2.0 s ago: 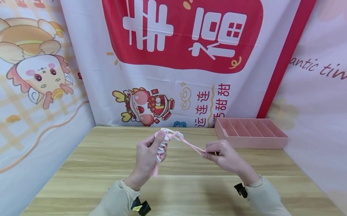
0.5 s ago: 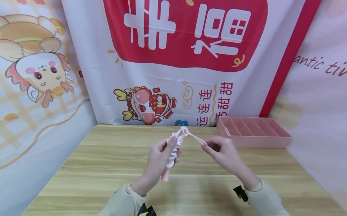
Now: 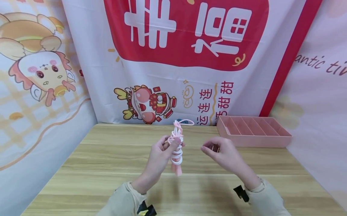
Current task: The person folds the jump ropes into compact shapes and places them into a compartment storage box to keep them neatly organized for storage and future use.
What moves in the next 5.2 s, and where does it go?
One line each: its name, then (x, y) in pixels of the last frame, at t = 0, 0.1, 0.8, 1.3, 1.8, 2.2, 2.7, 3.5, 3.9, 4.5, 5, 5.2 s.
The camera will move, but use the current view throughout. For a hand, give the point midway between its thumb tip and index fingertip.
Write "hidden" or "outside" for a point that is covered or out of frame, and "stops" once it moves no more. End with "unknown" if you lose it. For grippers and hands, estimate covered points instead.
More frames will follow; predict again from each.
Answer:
pink and white jump rope: (177, 148) (176, 147) (178, 149) (178, 150) (181, 152) (182, 153) (184, 152) (189, 144) (198, 139) (211, 137) (226, 135) (234, 133)
left hand: (177, 138) (176, 137) (179, 142) (178, 141) (181, 144) (182, 145) (183, 145) (183, 143) (178, 143) (175, 145) (173, 147) (173, 147)
right hand: (199, 149) (198, 149) (190, 151) (183, 153) (182, 156) (179, 157) (179, 157) (185, 151) (195, 145) (207, 144) (223, 139) (230, 136)

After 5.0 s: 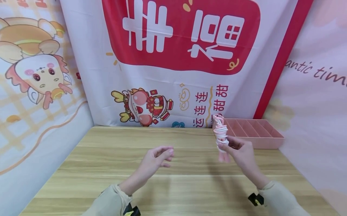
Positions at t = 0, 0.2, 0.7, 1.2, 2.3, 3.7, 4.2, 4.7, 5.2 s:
pink and white jump rope: (221, 137) (229, 135) (236, 130) (234, 130) (228, 129) (223, 127) stops
left hand: (171, 148) (170, 148) (171, 152) (170, 155) (171, 157) (172, 161) stops
right hand: (218, 140) (225, 138) (233, 131) (232, 132) (226, 129) (222, 128) (224, 127) (227, 133) (225, 134)

